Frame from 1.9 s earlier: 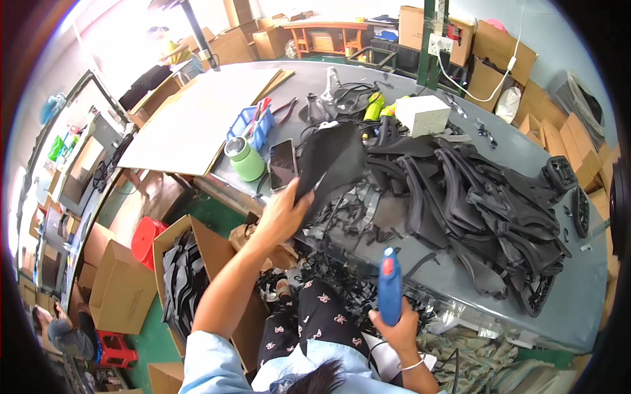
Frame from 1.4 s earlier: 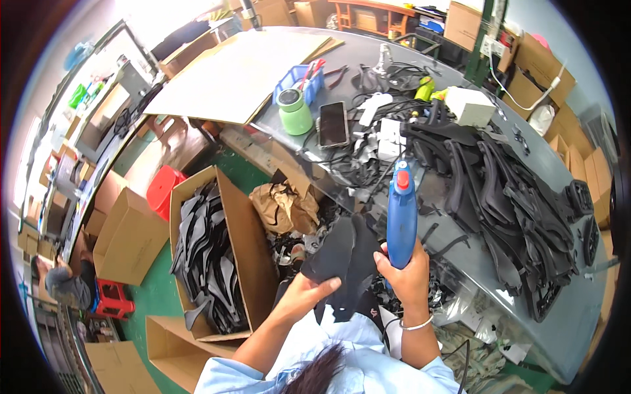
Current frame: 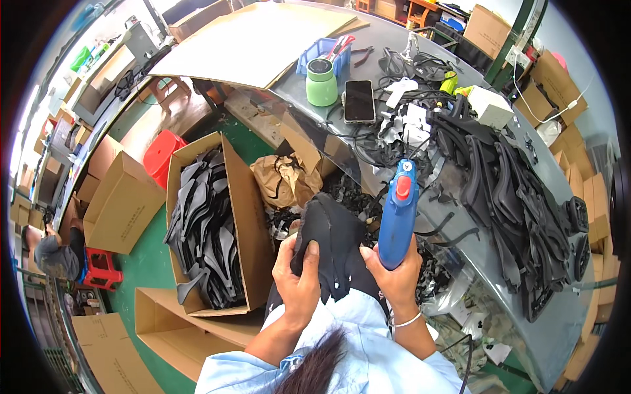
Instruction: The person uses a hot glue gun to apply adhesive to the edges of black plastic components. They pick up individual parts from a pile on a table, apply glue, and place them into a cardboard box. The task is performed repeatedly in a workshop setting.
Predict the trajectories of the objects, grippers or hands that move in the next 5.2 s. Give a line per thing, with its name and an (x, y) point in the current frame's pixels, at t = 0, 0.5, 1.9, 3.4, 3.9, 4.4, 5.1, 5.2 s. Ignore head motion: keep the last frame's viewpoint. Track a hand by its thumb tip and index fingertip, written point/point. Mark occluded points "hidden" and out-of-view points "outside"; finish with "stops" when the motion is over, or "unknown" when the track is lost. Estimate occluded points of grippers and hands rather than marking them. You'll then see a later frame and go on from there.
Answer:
blue hot glue gun tool: (398, 215) (375, 211) (330, 272) (409, 196) (342, 270) stops
black V-shaped component: (328, 241) (338, 249) (281, 217) (322, 274) (237, 272) (231, 278) (226, 262) (224, 264)
left hand: (313, 244)/(309, 239) (328, 250)/(323, 245) (261, 268)/(256, 223) (346, 290)/(358, 264) (239, 270)/(253, 216) (251, 262)/(269, 221) (274, 241)/(276, 216) (268, 249)/(266, 214)
right hand: (359, 250)/(388, 242) (366, 243)/(386, 232) (324, 308)/(351, 295) (366, 256)/(381, 244) (333, 310)/(364, 297) (345, 306)/(367, 294) (355, 299)/(374, 288) (355, 300)/(374, 289)

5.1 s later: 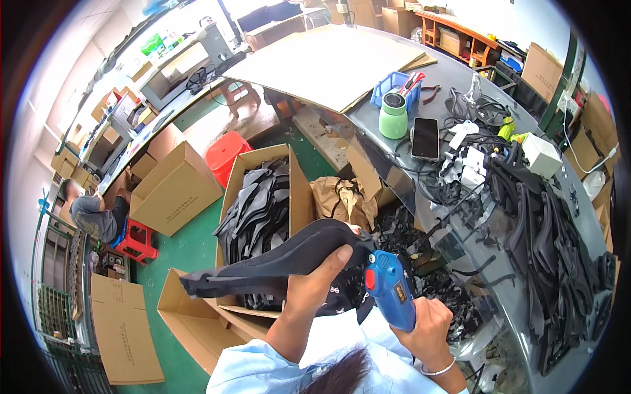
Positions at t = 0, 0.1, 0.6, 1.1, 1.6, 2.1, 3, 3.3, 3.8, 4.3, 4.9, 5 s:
blue hot glue gun tool: (390, 290) (390, 290) (386, 293) (388, 292) (379, 299) (383, 300) (390, 291) (385, 295) (394, 293) (391, 300) (381, 303) (376, 303)
black V-shaped component: (291, 258) (289, 259) (284, 269) (274, 228) (321, 229) (333, 258) (308, 282) (304, 284) (290, 273) (266, 244) (281, 248) (287, 249)
left hand: (341, 248)/(345, 228) (335, 253)/(336, 224) (340, 253)/(338, 232) (352, 258)/(358, 239) (365, 264)/(373, 244) (375, 275)/(382, 261) (328, 247)/(325, 222) (337, 258)/(335, 232) (348, 264)/(357, 245) (341, 268)/(351, 255) (358, 277)/(375, 263) (362, 276)/(376, 260)
right hand: (392, 320)/(412, 312) (392, 321)/(412, 313) (378, 326)/(407, 319) (391, 323)/(412, 317) (379, 331)/(403, 323) (373, 339)/(397, 325) (379, 330)/(409, 318) (379, 331)/(409, 320) (395, 325)/(416, 318) (401, 324)/(421, 321) (389, 329)/(410, 325) (384, 330)/(405, 324)

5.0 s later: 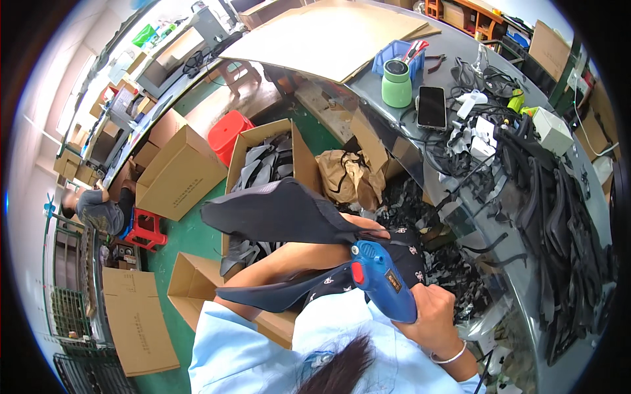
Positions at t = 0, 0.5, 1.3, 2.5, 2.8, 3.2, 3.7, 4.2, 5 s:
blue hot glue gun tool: (383, 281) (395, 274) (390, 273) (433, 239) (451, 223) (474, 217) (412, 265) (396, 275) (387, 279)
black V-shaped component: (286, 223) (317, 229) (325, 255) (376, 293) (398, 284) (384, 280) (318, 221) (312, 217) (245, 333)
left hand: (367, 250)/(382, 233) (324, 219)/(309, 184) (343, 238)/(335, 210) (392, 303)/(409, 264) (404, 270)/(394, 267) (401, 275)/(404, 256) (333, 231)/(340, 217) (349, 246)/(349, 230) (248, 333)/(252, 331)
right hand: (391, 311)/(413, 305) (396, 305)/(418, 299) (386, 309)/(408, 298) (403, 287)/(424, 267) (422, 275)/(435, 253) (428, 266)/(440, 255) (412, 293)/(430, 289) (402, 302)/(418, 298) (386, 310)/(404, 300)

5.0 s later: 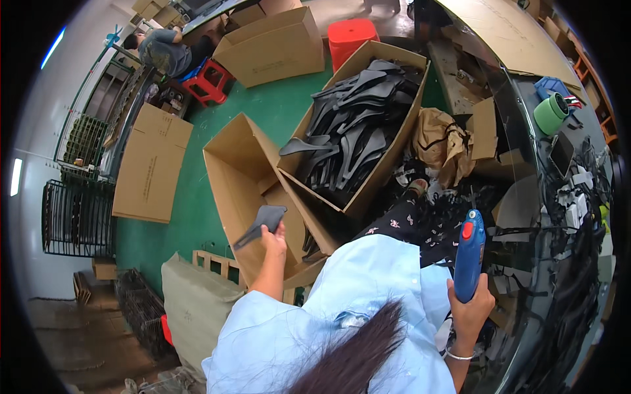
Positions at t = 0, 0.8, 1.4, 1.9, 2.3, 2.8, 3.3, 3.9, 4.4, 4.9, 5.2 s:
blue hot glue gun tool: (469, 255) (499, 281) (503, 305) (545, 357) (561, 337) (552, 299) (560, 287) (551, 265) (486, 248) (490, 248) (533, 241)
black V-shaped component: hidden (575, 300) (567, 303) (555, 282) (555, 286) (542, 290) (569, 239) (532, 239) (533, 177) (530, 191) (518, 235)
black V-shaped component: hidden hidden hidden (547, 333) (551, 325) (548, 315) stops
left hand: (267, 224)/(271, 224) (555, 240)/(556, 238) (564, 277)/(571, 285) (539, 264)/(531, 256) (530, 246)/(536, 239) (514, 270)/(533, 272) (555, 209)/(549, 215) (513, 202)/(520, 221) (469, 208)/(496, 184) (470, 226)/(490, 192) (490, 229)/(489, 215)
right hand: (450, 283)/(471, 284) (478, 296)/(491, 303) (487, 305)/(491, 316) (537, 337)/(534, 343) (546, 322)/(550, 330) (535, 299)/(537, 307) (541, 294)/(555, 302) (519, 279)/(531, 275) (458, 274)/(481, 283) (460, 278)/(485, 283) (499, 265)/(524, 267)

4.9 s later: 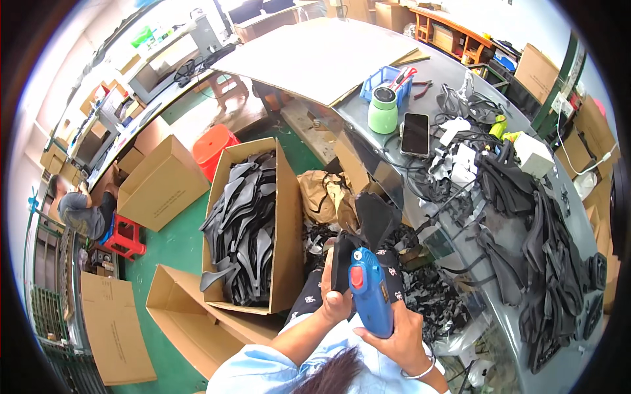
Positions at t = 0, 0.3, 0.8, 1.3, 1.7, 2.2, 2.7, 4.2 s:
blue hot glue gun tool: (371, 292) (409, 258) (442, 235) (390, 279) (375, 292) (381, 288) (381, 289) (377, 293)
black V-shaped component: (361, 234) (368, 277) (383, 279) (314, 261) (302, 270) (291, 257) (283, 245) (285, 207)
left hand: (322, 300)/(346, 246) (344, 289)/(357, 264) (378, 313)/(390, 310) (305, 259)/(335, 223) (293, 275)/(318, 227) (307, 241)/(335, 223) (329, 238)/(337, 221) (338, 259)/(354, 240)
right hand: (354, 332)/(387, 319) (380, 304)/(415, 284) (410, 276)/(431, 258) (373, 317)/(403, 305) (364, 327)/(391, 316) (377, 320)/(401, 312) (382, 318)/(405, 311) (382, 322)/(400, 313)

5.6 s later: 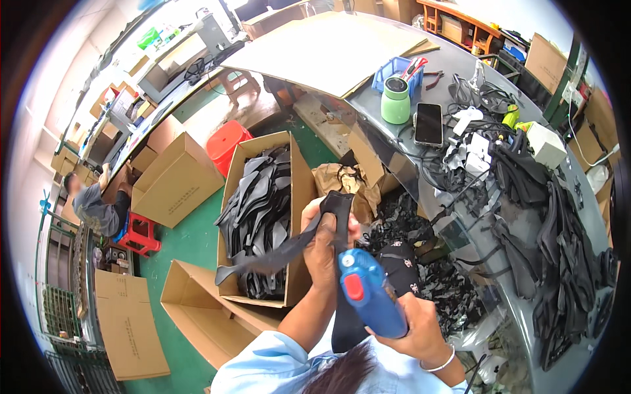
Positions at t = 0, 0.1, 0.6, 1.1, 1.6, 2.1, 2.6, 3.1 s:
blue hot glue gun tool: (372, 293) (390, 281) (389, 285) (395, 287) (388, 291) (379, 294) (381, 283) (383, 284)
black V-shaped component: (315, 241) (306, 262) (303, 275) (273, 240) (261, 227) (269, 237) (302, 224) (317, 248)
left hand: (320, 222)/(323, 201) (323, 225)/(321, 205) (341, 246)/(340, 221) (339, 254)/(351, 235) (340, 261)/(352, 246) (352, 265)/(366, 244) (322, 233)/(324, 191) (322, 235)/(313, 213)
right hand: (373, 331)/(394, 311) (380, 323)/(406, 307) (387, 320)/(410, 306) (397, 317)/(419, 310) (396, 317)/(419, 313) (387, 320)/(411, 316) (385, 315)/(404, 305) (381, 319)/(403, 306)

